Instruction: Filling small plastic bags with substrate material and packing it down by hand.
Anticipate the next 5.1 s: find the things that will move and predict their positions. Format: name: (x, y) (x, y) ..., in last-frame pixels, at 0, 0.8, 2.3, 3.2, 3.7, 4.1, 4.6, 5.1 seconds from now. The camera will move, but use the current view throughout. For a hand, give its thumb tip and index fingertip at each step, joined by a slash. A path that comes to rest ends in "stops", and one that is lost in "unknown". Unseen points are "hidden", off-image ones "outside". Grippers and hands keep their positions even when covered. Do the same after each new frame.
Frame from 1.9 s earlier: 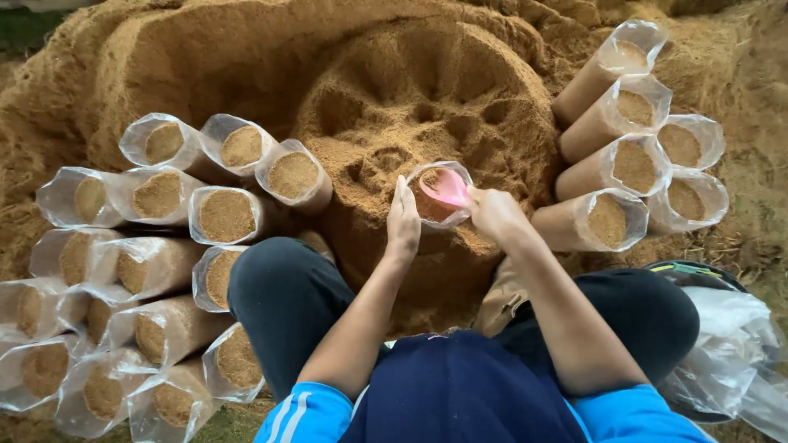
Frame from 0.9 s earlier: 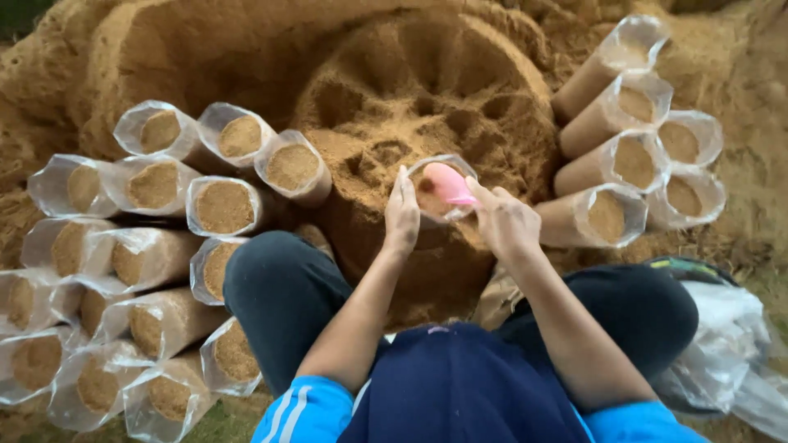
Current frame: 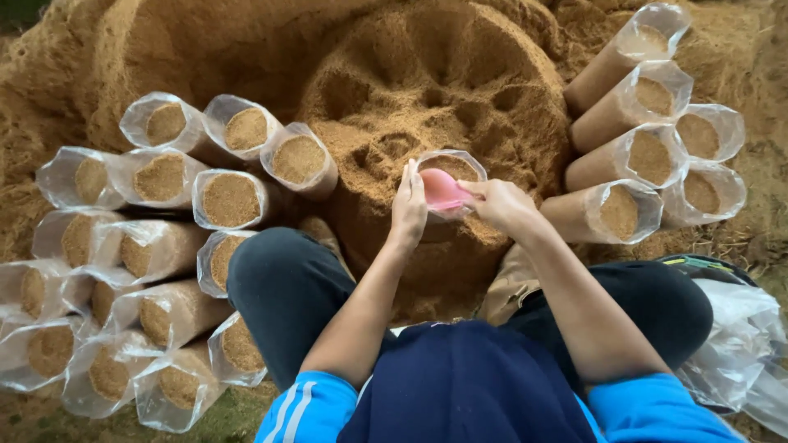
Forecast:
pink plastic scoop: (443, 191) (451, 194) (484, 167) (449, 181) (450, 185) (437, 191) (439, 196) (437, 200)
left hand: (415, 173)/(413, 158) (435, 215)/(440, 214) (456, 206)/(450, 206) (410, 199)/(420, 162) (410, 197)/(421, 161) (411, 195)/(420, 165) (407, 193)/(418, 160) (406, 202)/(412, 160)
right hand: (461, 198)/(456, 182) (464, 193)/(466, 189) (499, 199)/(503, 153) (458, 200)/(452, 198) (460, 200)/(456, 200) (448, 203)/(444, 202) (457, 213)/(451, 205) (452, 209)/(443, 185)

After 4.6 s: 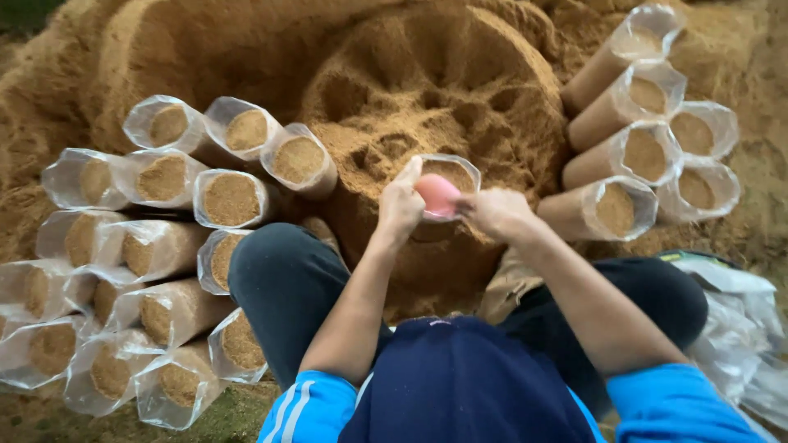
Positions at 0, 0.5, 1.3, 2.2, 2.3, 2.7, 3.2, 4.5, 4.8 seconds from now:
pink plastic scoop: (441, 197) (439, 201) (439, 177) (452, 181) (462, 168) (464, 153) (453, 144) (446, 198) (439, 195)
left hand: (409, 195)/(420, 162) (408, 204)/(414, 162) (412, 208)/(417, 165) (416, 204)/(415, 161) (414, 207)/(416, 162) (432, 202)/(429, 171) (736, 313)/(731, 272) (432, 224)/(435, 225) (434, 221)/(433, 223)
right hand: (459, 213)/(453, 207) (454, 210)/(445, 186) (451, 187)/(452, 179) (470, 190)/(466, 170) (481, 184)/(476, 159) (466, 194)/(471, 164) (464, 186)/(461, 161) (468, 194)/(469, 191) (454, 191)/(458, 194)

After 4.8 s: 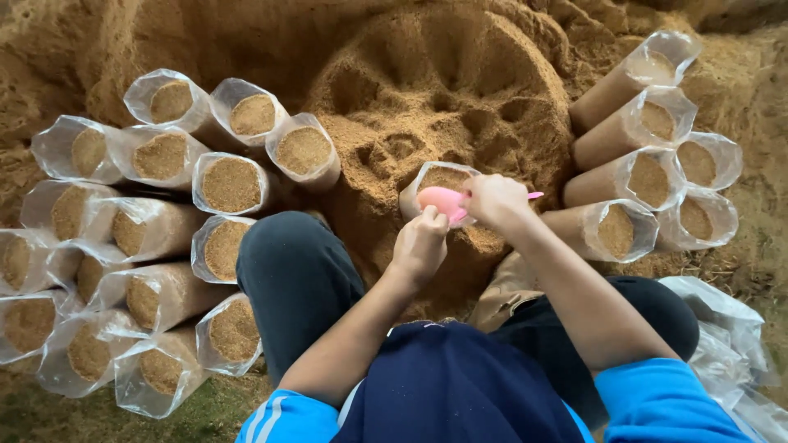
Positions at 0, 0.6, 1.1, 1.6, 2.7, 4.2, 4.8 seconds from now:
pink plastic scoop: (447, 203) (451, 209) (466, 211) (478, 185) (461, 199) (454, 197) (461, 207)
left hand: (442, 228)/(440, 230) (443, 235)/(441, 235) (467, 237)/(460, 238) (466, 237)/(455, 237) (459, 189)/(453, 156) (428, 196)/(425, 181) (430, 195)/(426, 181)
right hand: (463, 200)/(466, 203) (467, 206)/(470, 206) (483, 200)/(478, 199) (499, 212)/(500, 179) (464, 223)/(468, 211) (457, 212)/(456, 219) (480, 222)/(478, 197)

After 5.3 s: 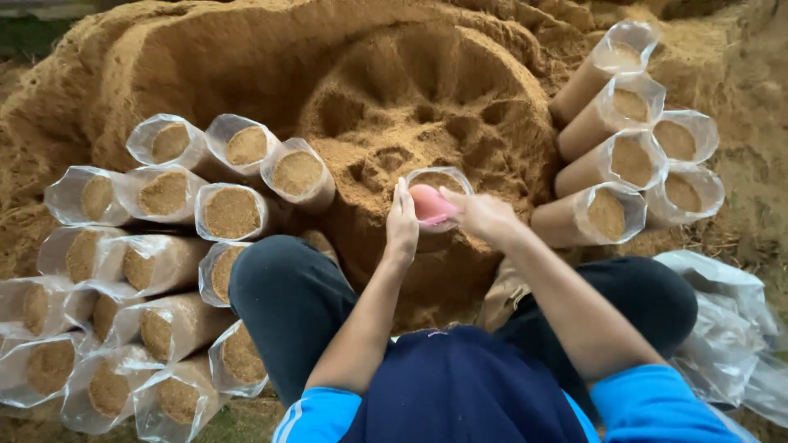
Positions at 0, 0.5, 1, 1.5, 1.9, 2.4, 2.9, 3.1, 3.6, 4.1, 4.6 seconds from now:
pink plastic scoop: (432, 206) (442, 206) (431, 197) (436, 193) (444, 195) (443, 204) (436, 209) (433, 211) (433, 197) (432, 192) (433, 207)
left hand: (403, 188)/(400, 176) (404, 190)/(404, 176) (403, 194)/(402, 182) (409, 189)/(406, 177) (429, 206)/(415, 185) (438, 227)/(444, 222) (412, 206)/(400, 190) (409, 205)/(399, 188) (409, 205)/(399, 188) (407, 201)/(398, 184) (404, 199)/(399, 182)
right hand: (447, 211)/(441, 192) (467, 211)/(451, 192) (446, 205)/(443, 192) (452, 199)/(455, 201) (462, 206)/(460, 198) (465, 212)/(461, 198) (454, 220)/(447, 200) (448, 220)/(444, 203) (452, 205)/(446, 195) (453, 197)/(450, 193) (453, 217)/(445, 202)

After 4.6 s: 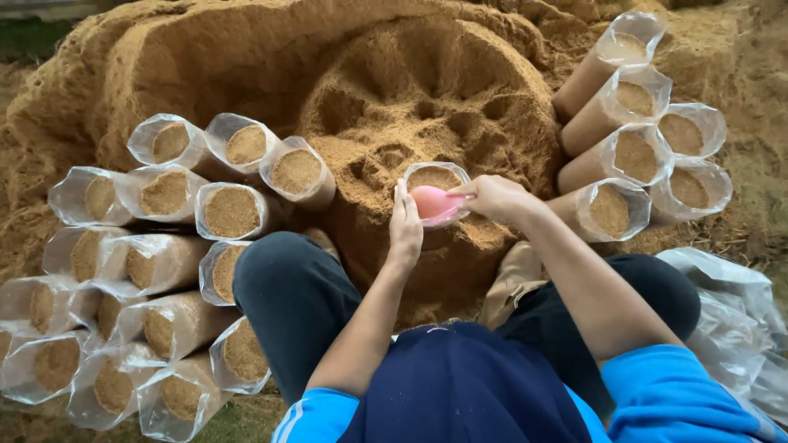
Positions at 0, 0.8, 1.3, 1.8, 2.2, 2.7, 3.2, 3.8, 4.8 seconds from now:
pink plastic scoop: (437, 203) (447, 200) (449, 201) (456, 187) (455, 193) (450, 186) (438, 187) (439, 198) (430, 190)
left hand: (408, 194)/(404, 177) (469, 229)/(456, 223) (460, 221)/(457, 222) (440, 208)/(436, 205) (424, 196)/(411, 179) (419, 196)/(411, 178) (418, 196)/(411, 177) (412, 190)/(407, 174) (412, 193)/(406, 176)
right hand: (458, 212)/(449, 198) (464, 196)/(464, 192) (465, 186)/(461, 189) (471, 191)/(467, 202) (459, 217)/(459, 204) (454, 204)/(451, 205) (445, 204)/(443, 207) (450, 210)/(449, 210) (438, 208)/(443, 215)

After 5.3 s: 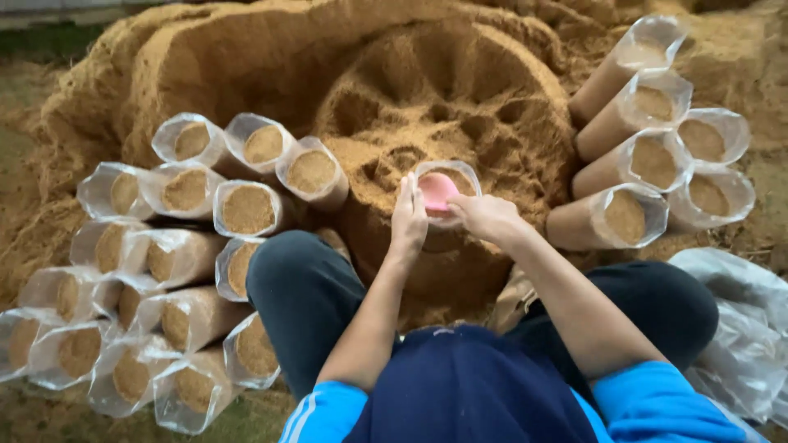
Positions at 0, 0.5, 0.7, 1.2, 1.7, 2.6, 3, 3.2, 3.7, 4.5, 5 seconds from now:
pink plastic scoop: (440, 193) (447, 205) (446, 199) (455, 209) (459, 205) (442, 194) (449, 189) (460, 195) (460, 193) (458, 203) (463, 169)
left hand: (421, 192)/(417, 175) (447, 216)/(438, 193) (457, 233)/(452, 219) (449, 226)/(447, 228) (439, 205)/(409, 186) (420, 197)/(414, 185) (415, 197)/(411, 187) (417, 195)/(411, 182) (426, 199)/(410, 176) (465, 221)/(465, 221) (460, 220)/(455, 217)
right hand: (459, 215)/(459, 211) (456, 214)/(451, 198) (460, 212)/(452, 190) (476, 215)/(459, 196) (483, 211)/(469, 192) (460, 202)/(457, 196) (468, 201)/(471, 199) (474, 213)/(477, 210) (483, 202)/(484, 193) (466, 194)/(466, 185) (479, 176)/(483, 162)

